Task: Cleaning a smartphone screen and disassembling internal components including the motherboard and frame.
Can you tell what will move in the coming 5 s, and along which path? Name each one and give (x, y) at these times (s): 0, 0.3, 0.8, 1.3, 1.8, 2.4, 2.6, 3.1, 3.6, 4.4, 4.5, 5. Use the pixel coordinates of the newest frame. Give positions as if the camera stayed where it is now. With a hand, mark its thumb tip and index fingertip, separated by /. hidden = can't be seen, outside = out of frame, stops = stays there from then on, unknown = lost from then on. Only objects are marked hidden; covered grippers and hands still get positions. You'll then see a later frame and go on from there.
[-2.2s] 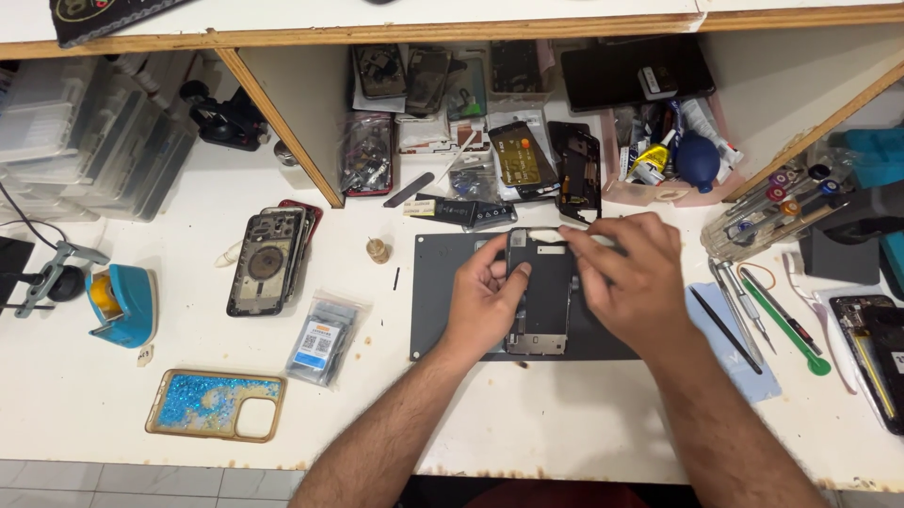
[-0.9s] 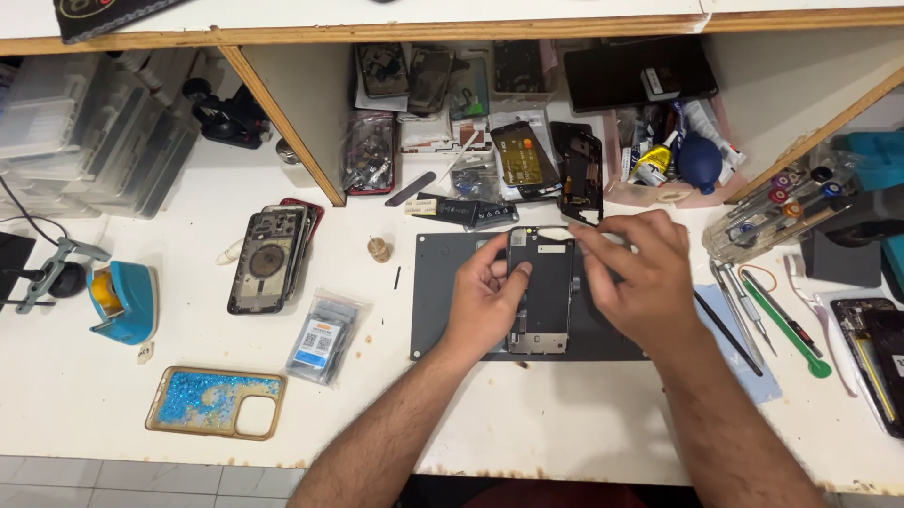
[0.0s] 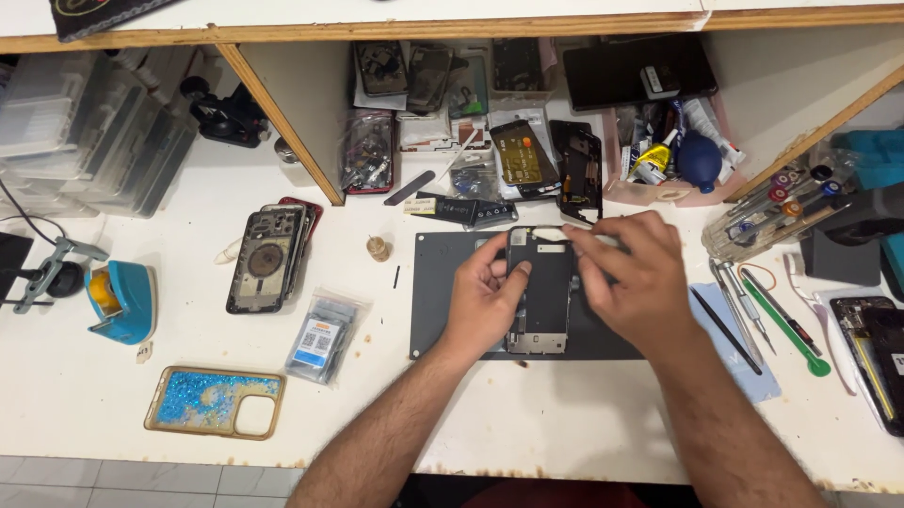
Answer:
black smartphone screen panel: (541, 289) (542, 289) (540, 286) (539, 287) (545, 283) (543, 282) (539, 266) (508, 272) (503, 256) (523, 240) (524, 237) (528, 245)
white cleaning toothbrush: (569, 234) (574, 235) (634, 213) (631, 212) (628, 247) (627, 242) (628, 251) (611, 268) (582, 271) (620, 242) (621, 239) (622, 309)
left hand: (525, 268)/(524, 235) (522, 272)/(522, 239) (516, 270)/(518, 241) (520, 268)/(520, 239) (518, 265)/(519, 237) (507, 256)/(511, 233) (501, 250)/(500, 227) (485, 241)/(506, 219) (494, 244)/(485, 210) (486, 241)/(477, 215) (481, 247)/(480, 218) (518, 253)/(507, 214)
right hand: (583, 244)/(569, 236) (586, 240)/(569, 233) (644, 207)/(628, 197) (643, 209)/(626, 199) (586, 262)/(582, 264) (576, 262)/(575, 265) (570, 274)/(574, 263) (549, 290)/(549, 277) (532, 322)/(530, 273) (562, 271)/(562, 262) (563, 266)/(563, 258) (554, 275)/(553, 255)

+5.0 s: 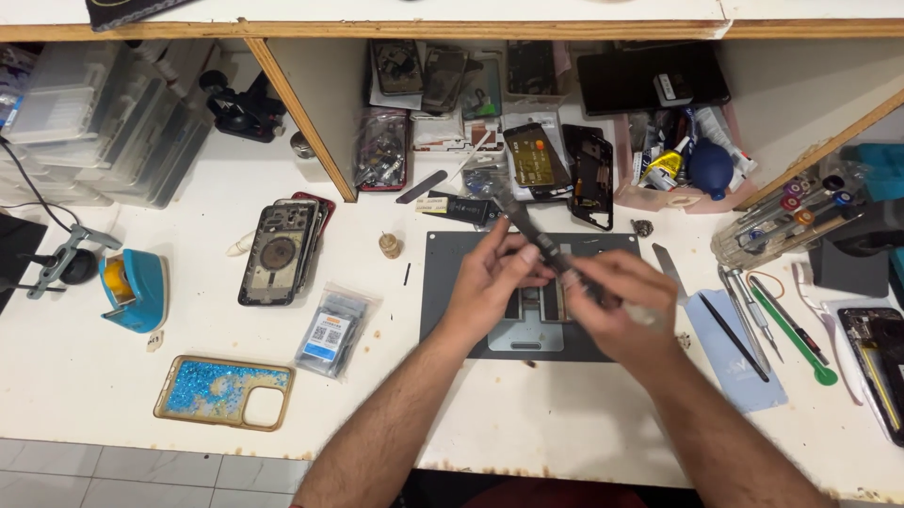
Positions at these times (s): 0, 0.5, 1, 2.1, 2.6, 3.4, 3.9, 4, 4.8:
black smartphone screen panel: (544, 246) (498, 272) (507, 259) (528, 265) (526, 254) stops
white cleaning toothbrush: (638, 310) (673, 270) (659, 264) (570, 312) (692, 254) (694, 265) stops
left hand: (534, 254)/(523, 215) (458, 259)/(546, 240) (476, 254)/(548, 232) (504, 267)/(538, 250) (495, 241)/(552, 232) (499, 234)/(561, 229) (497, 235)/(548, 236) stops
right hand: (568, 276)/(568, 256) (619, 258)/(593, 253) (595, 256)/(588, 241) (542, 313)/(548, 281) (702, 264)/(699, 252) (608, 261)/(632, 206) (529, 273)/(538, 208) (526, 278)/(533, 213) (511, 324)/(511, 260)

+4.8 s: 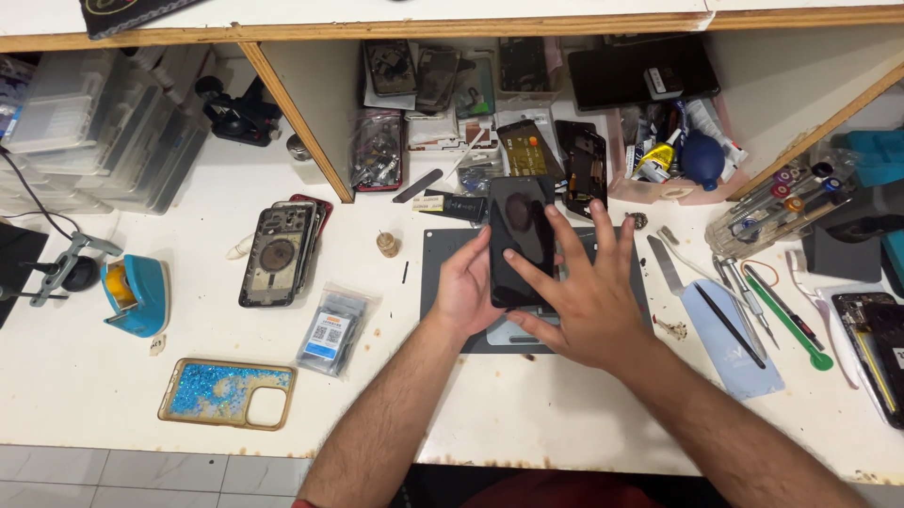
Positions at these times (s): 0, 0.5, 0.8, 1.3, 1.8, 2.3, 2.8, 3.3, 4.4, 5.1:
black smartphone screen panel: (521, 241) (523, 242) (523, 241) (514, 236) (533, 225) (535, 224) (535, 227) (533, 229) (548, 217) (526, 237)
left hand: (489, 229)/(542, 223) (489, 229)/(542, 227) (488, 228)/(540, 219) (480, 226)/(522, 215) (510, 240)/(498, 192) (524, 248)/(529, 208) (554, 239)/(544, 201) (537, 251)/(532, 213) (541, 264)/(537, 239) (531, 247)/(524, 205)
right hand: (506, 317)/(504, 254) (533, 279)/(539, 221) (514, 296)/(517, 235) (550, 266)/(551, 239) (563, 258)/(557, 244) (564, 256)/(559, 241) (566, 259)/(560, 245) (568, 262)/(562, 246) (577, 248)/(572, 232) (560, 265)/(555, 246)

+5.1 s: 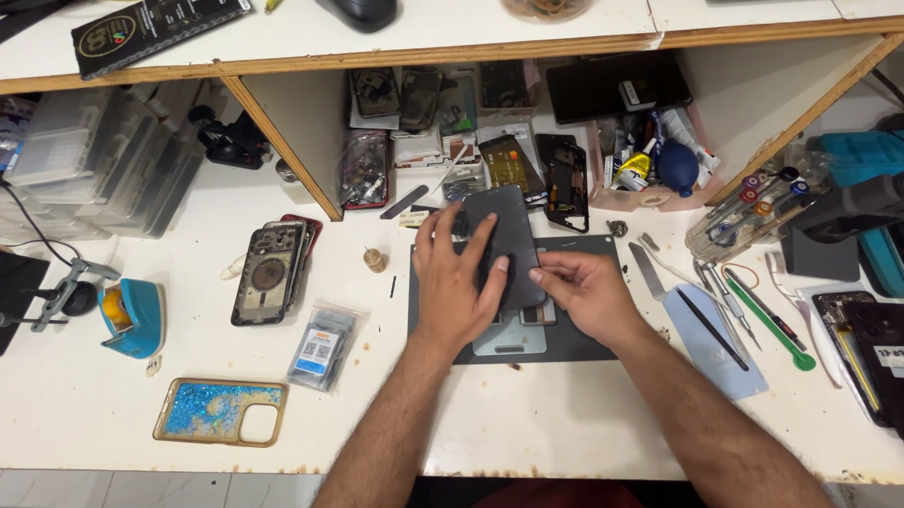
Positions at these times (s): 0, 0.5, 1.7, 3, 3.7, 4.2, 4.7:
black smartphone screen panel: (504, 248) (523, 229) (483, 247) stops
left hand: (502, 258)/(495, 219) (517, 275)/(517, 247) (454, 246)/(458, 237) stops
right hand: (539, 274)/(533, 256) (551, 257)/(546, 242) (543, 115)/(544, 106) (551, 133)/(555, 134) (567, 152)/(569, 149) stops

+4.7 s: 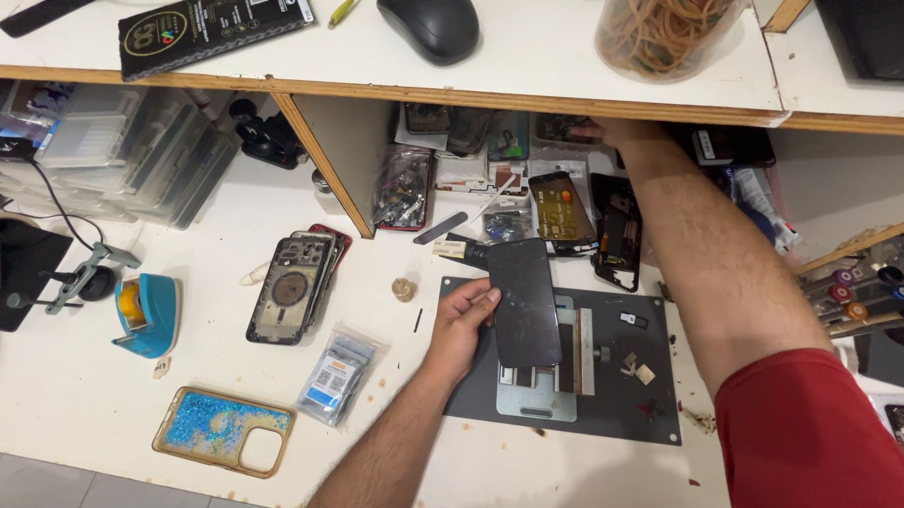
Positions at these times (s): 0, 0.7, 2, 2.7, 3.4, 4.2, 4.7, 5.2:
black smartphone screen panel: (524, 303) (525, 304) (531, 306) (533, 307) (534, 308) (529, 303) (544, 324) (560, 355)
phone display assembly with metal backplate and loose parts: (562, 128) (562, 128) (562, 128) (562, 128) (574, 135) (635, 243) (663, 331) (668, 348)
left hand: (492, 295)/(500, 286) (493, 296)/(502, 288) (499, 298)/(506, 289) (504, 298)/(504, 287) (507, 300)/(507, 289) (494, 289)/(501, 282) (519, 311)/(517, 295) (541, 335)/(540, 310)
right hand: (631, 204)/(633, 196) (608, 94)/(615, 91) (594, 99)/(597, 92) (619, 101)/(626, 91) (621, 96)/(617, 99) (652, 225)/(641, 204) (682, 320)/(667, 289) (682, 328)/(667, 298)

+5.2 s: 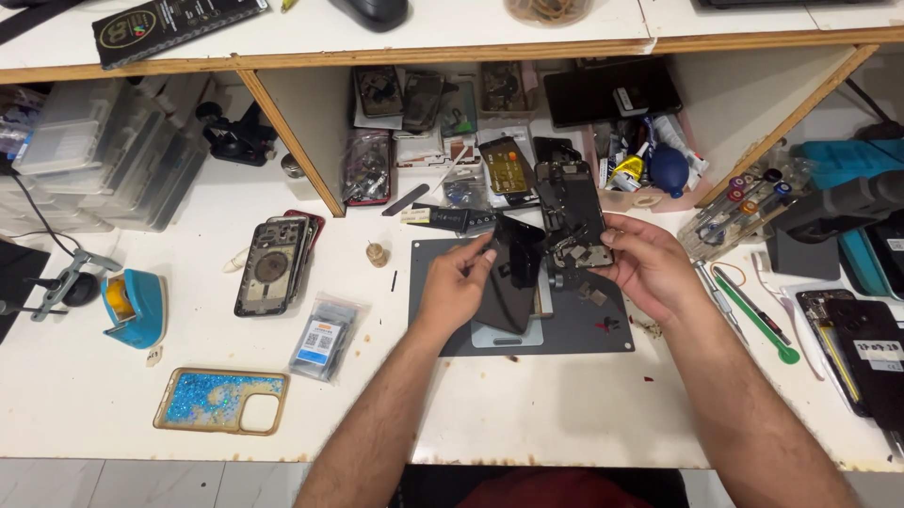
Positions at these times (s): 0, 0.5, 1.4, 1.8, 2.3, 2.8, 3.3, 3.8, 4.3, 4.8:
black smartphone screen panel: (511, 275) (500, 274) (494, 309) stops
phone display assembly with metal backplate and loose parts: (572, 214) (558, 227) (527, 246) (521, 253) (516, 247) (514, 250) (509, 243) stops
small black flex cable component: (568, 250) (554, 262) (526, 279) (521, 287) (518, 279) (520, 271) (518, 266) (534, 250) (546, 225) (565, 185)
left hand: (492, 258)/(490, 239) (486, 246)/(491, 229) (489, 251)/(486, 231) (489, 263)/(487, 236) (483, 261)/(481, 235) (487, 262)/(486, 234) (481, 257)/(479, 225) (475, 257)/(472, 226) stops
right hand: (611, 240)/(598, 219) (597, 249)/(583, 230) (562, 267)/(546, 246) (555, 276)/(544, 251) (540, 246)/(527, 224) (538, 250)/(523, 241) (538, 254)/(523, 244) (541, 244)/(529, 222) (553, 220)/(545, 203) (592, 202)/(590, 188)

